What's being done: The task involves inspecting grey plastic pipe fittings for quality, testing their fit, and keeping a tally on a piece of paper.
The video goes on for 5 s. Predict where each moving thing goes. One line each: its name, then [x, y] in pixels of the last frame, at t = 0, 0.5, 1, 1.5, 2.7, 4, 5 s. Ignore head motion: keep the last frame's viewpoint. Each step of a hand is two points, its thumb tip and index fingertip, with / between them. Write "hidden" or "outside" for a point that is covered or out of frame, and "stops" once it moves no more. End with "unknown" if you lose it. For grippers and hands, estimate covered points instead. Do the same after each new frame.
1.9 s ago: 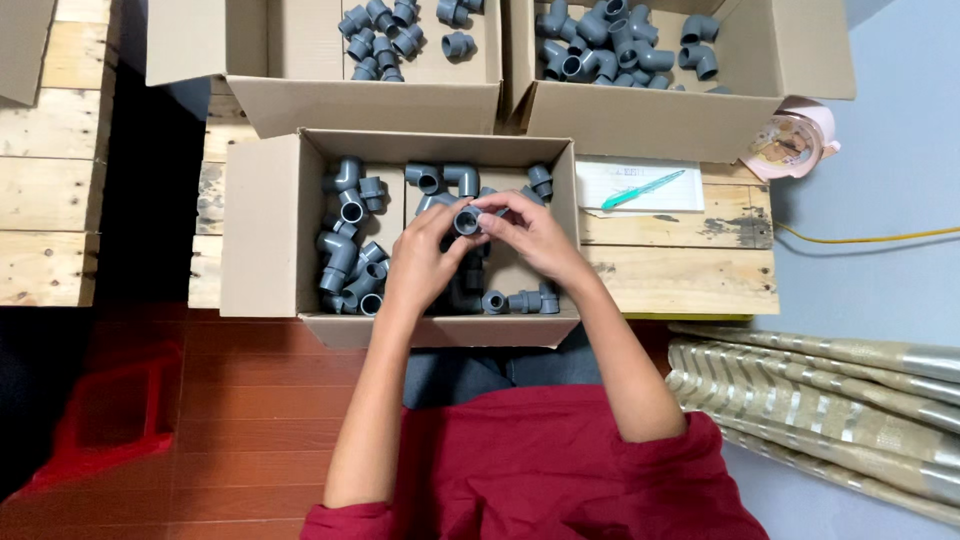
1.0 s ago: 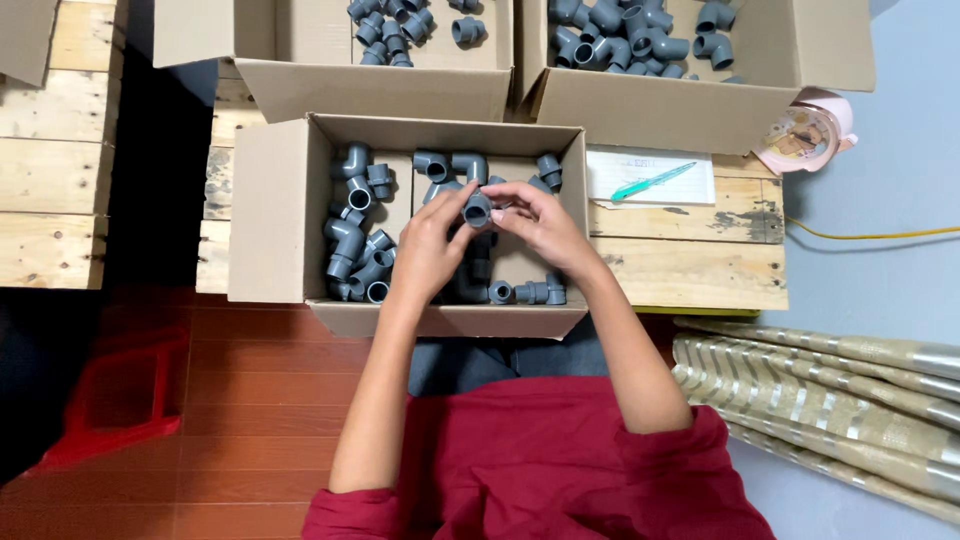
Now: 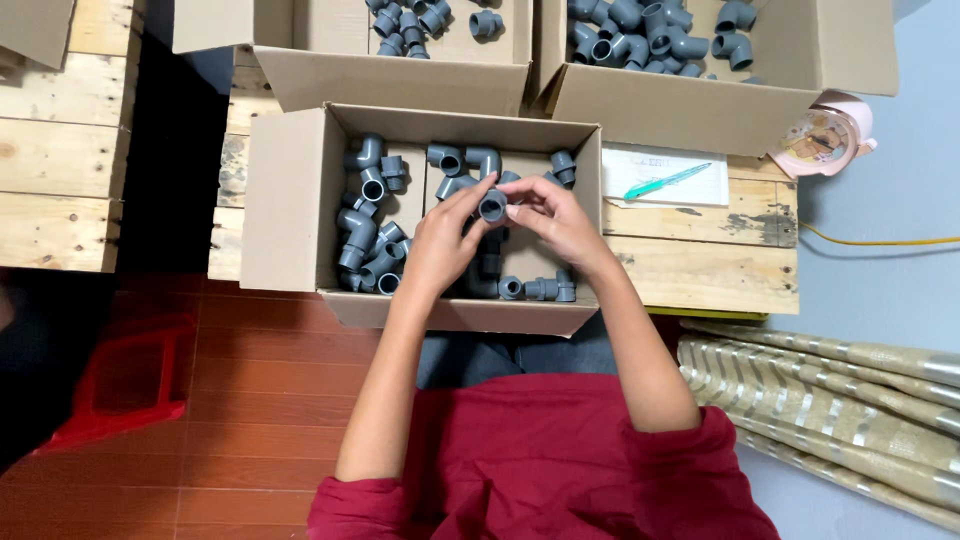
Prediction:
grey straight pipe adapter: [492, 207] [497, 197] [503, 210] [495, 208] [500, 207] [513, 207] [498, 203]
left hand: [492, 220]/[496, 173] [503, 216]/[492, 179] [505, 227]/[507, 183] [498, 221]/[504, 179] [493, 221]/[508, 190] [515, 222]/[513, 193] [496, 219]/[504, 184]
right hand: [510, 209]/[499, 184] [512, 204]/[497, 197] [516, 214]/[500, 194] [512, 210]/[501, 184] [514, 205]/[514, 183] [521, 200]/[506, 203] [507, 215]/[503, 183]

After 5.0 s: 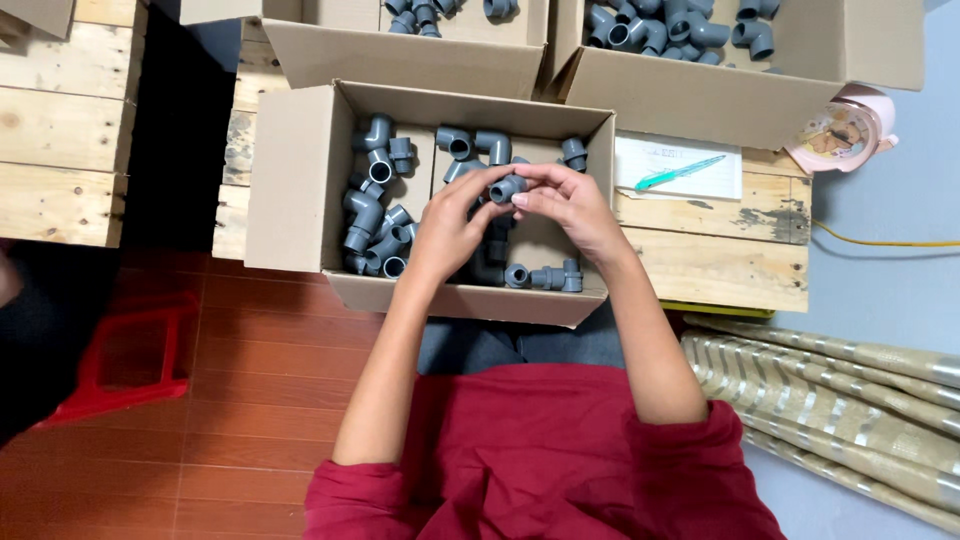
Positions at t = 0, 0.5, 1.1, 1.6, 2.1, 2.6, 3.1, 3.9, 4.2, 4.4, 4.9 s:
left hand: [504, 205]/[515, 169] [513, 201]/[507, 183] [518, 205]/[505, 183] [511, 207]/[516, 172] [505, 200]/[508, 160] [504, 197]/[502, 158] [505, 189]/[502, 159] [500, 186]/[500, 163] [493, 183]/[497, 167] [497, 183]/[498, 162] [500, 186]/[504, 159]
right hand: [516, 201]/[513, 169] [524, 185]/[515, 190] [522, 192]/[515, 199] [517, 193]/[514, 164] [518, 201]/[521, 165] [514, 200]/[517, 164] [517, 191]/[514, 162] stops

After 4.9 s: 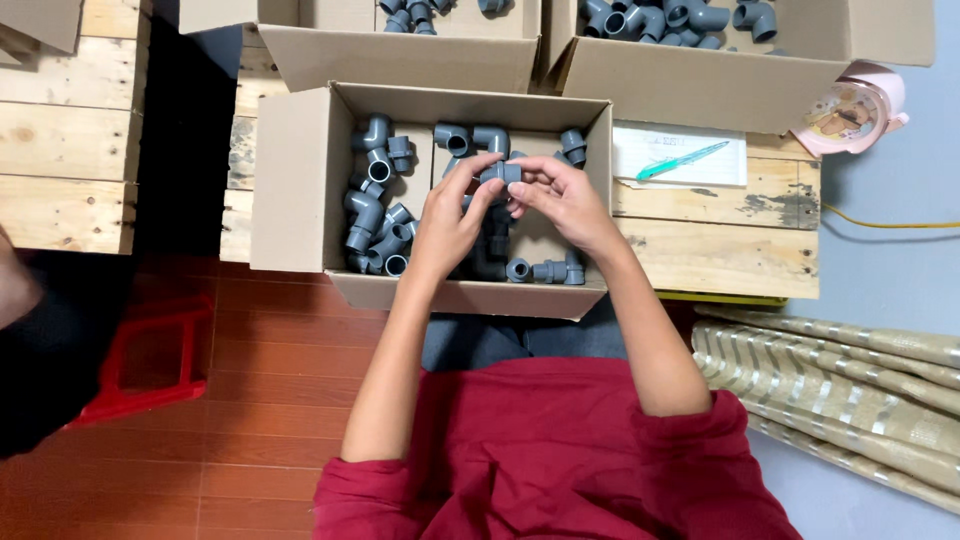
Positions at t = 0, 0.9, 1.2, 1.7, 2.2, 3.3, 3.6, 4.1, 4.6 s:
grey straight pipe adapter: [501, 174] [466, 28] [461, 4] stops
green pen: [681, 160] [681, 160] [681, 160] [685, 159] [795, 149] [736, 148] [737, 154] [684, 175] [667, 179]
left hand: [498, 179]/[501, 152] [481, 35]/[486, 32] [485, 38]/[475, 30] [669, 295]/[684, 280] [698, 273]/[703, 243] [684, 223]/[676, 186] [681, 223]/[675, 188] [680, 361]/[686, 332] [468, 208]/[469, 184]
right hand: [513, 186]/[506, 159] [519, 177]/[507, 180] [524, 173]/[511, 178] [699, 171]/[689, 148] [775, 125]/[745, 125] [700, 132]/[699, 143] [700, 140]/[700, 146] [698, 161]/[689, 145] [688, 189]/[701, 156]

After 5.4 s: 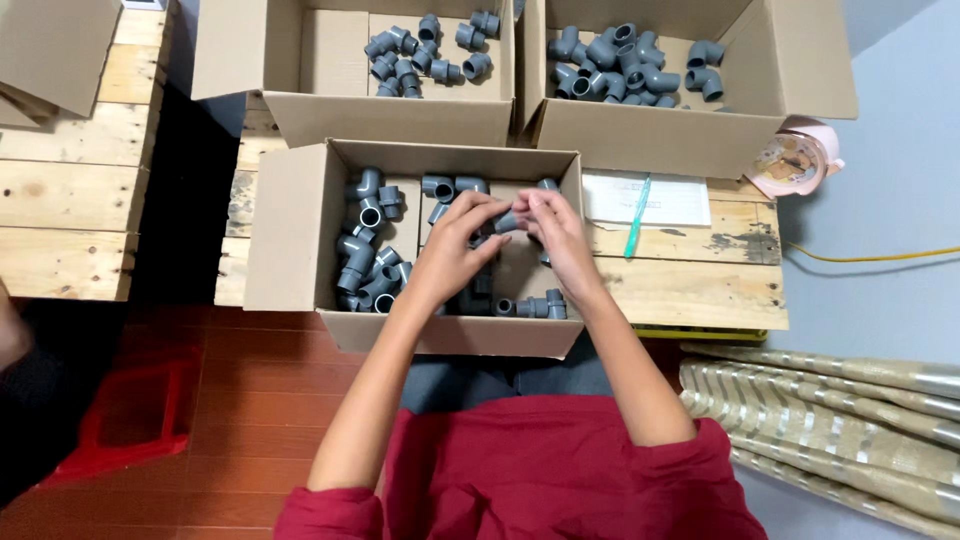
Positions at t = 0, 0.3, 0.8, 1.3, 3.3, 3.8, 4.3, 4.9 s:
grey straight pipe adapter: [507, 222] [500, 237] [500, 235] [499, 239] [502, 247] [494, 248] [501, 243] [494, 260]
left hand: [506, 240]/[513, 205] [505, 253]/[508, 220] [506, 251]/[504, 216] [505, 257]/[502, 220] [508, 262]/[507, 228] [501, 261]/[499, 228] [504, 258]/[502, 226] [500, 277]/[500, 243]
right hand: [536, 198]/[520, 191] [510, 219]/[498, 224] stops

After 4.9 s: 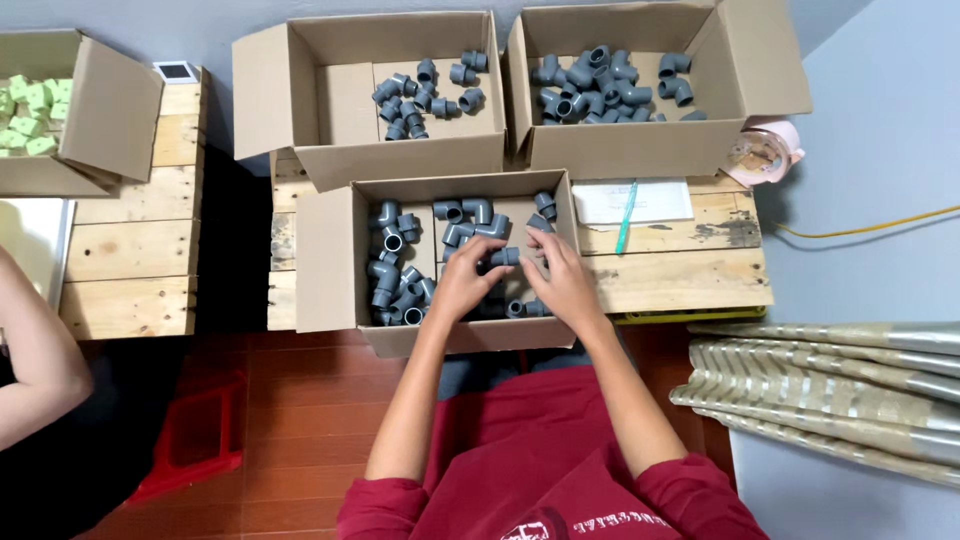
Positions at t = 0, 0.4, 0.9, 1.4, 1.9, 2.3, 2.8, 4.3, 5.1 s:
left hand: [511, 271]/[508, 242] [510, 268]/[510, 239] [509, 269]/[512, 238] [510, 266]/[511, 235] [518, 256]/[513, 227] stops
right hand: [523, 263]/[527, 231] [519, 264]/[517, 244] [517, 261]/[512, 243] [519, 258]/[515, 237] [527, 247]/[521, 229] [536, 234]/[522, 226] [526, 242]/[522, 233] stops

